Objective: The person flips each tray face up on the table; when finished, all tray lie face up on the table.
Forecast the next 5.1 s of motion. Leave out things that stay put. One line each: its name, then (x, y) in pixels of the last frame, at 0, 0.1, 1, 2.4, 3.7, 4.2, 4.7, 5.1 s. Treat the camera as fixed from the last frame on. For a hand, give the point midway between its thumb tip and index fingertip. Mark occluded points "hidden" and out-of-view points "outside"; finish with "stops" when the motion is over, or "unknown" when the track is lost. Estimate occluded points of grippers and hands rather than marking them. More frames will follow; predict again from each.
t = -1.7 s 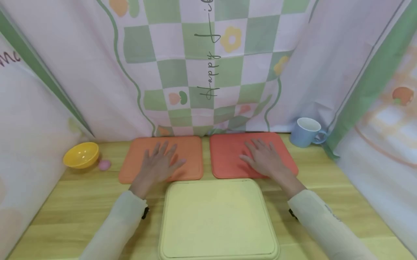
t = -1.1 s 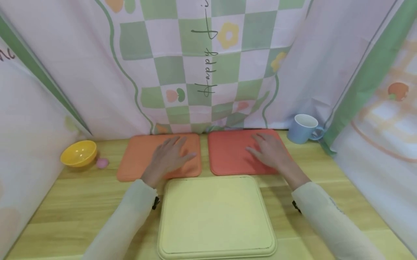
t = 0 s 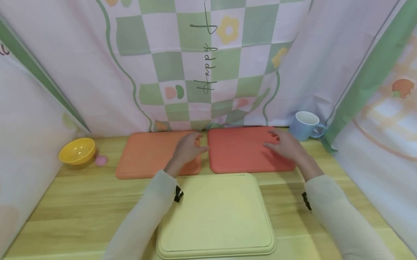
red tray: (249, 149) (249, 149) (249, 149) (249, 149) (252, 138) (248, 133) (242, 128) (238, 124)
left hand: (215, 142) (216, 142) (222, 145) (221, 148) (231, 134) (239, 127) (248, 115) (252, 105)
right hand: (274, 137) (275, 137) (291, 137) (294, 143) (298, 119) (293, 108) (283, 98) (272, 89)

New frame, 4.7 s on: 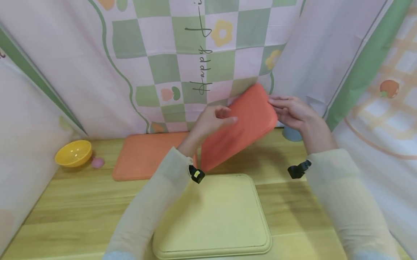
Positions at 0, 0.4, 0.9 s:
red tray: (237, 128) (233, 124) (228, 121)
left hand: (242, 115) (246, 106) (244, 95)
right hand: (276, 99) (266, 90) (255, 84)

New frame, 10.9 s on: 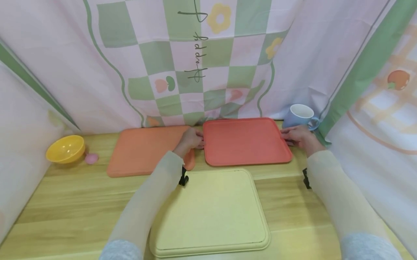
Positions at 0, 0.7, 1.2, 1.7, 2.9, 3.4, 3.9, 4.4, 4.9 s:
left hand: (214, 139) (212, 139) (201, 136) (190, 138) (178, 151) (173, 160) (169, 168) (167, 177) (167, 181)
right hand: (289, 133) (290, 132) (289, 130) (273, 133) (260, 146) (258, 151) (259, 157) (260, 164) (259, 166)

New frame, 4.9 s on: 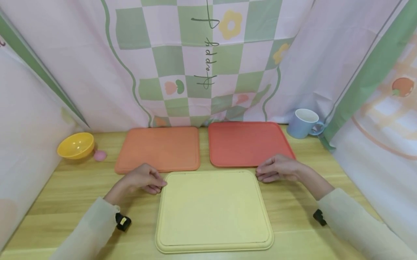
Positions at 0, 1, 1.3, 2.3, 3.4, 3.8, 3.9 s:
yellow tray: (213, 210) (216, 205) (221, 199) (222, 183) (214, 166) (209, 163) (207, 161)
left hand: (173, 184) (173, 184) (174, 183) (184, 153) (224, 113) (226, 101) (224, 99)
right hand: (265, 172) (263, 167) (265, 156) (257, 123) (236, 101) (227, 95) (224, 93)

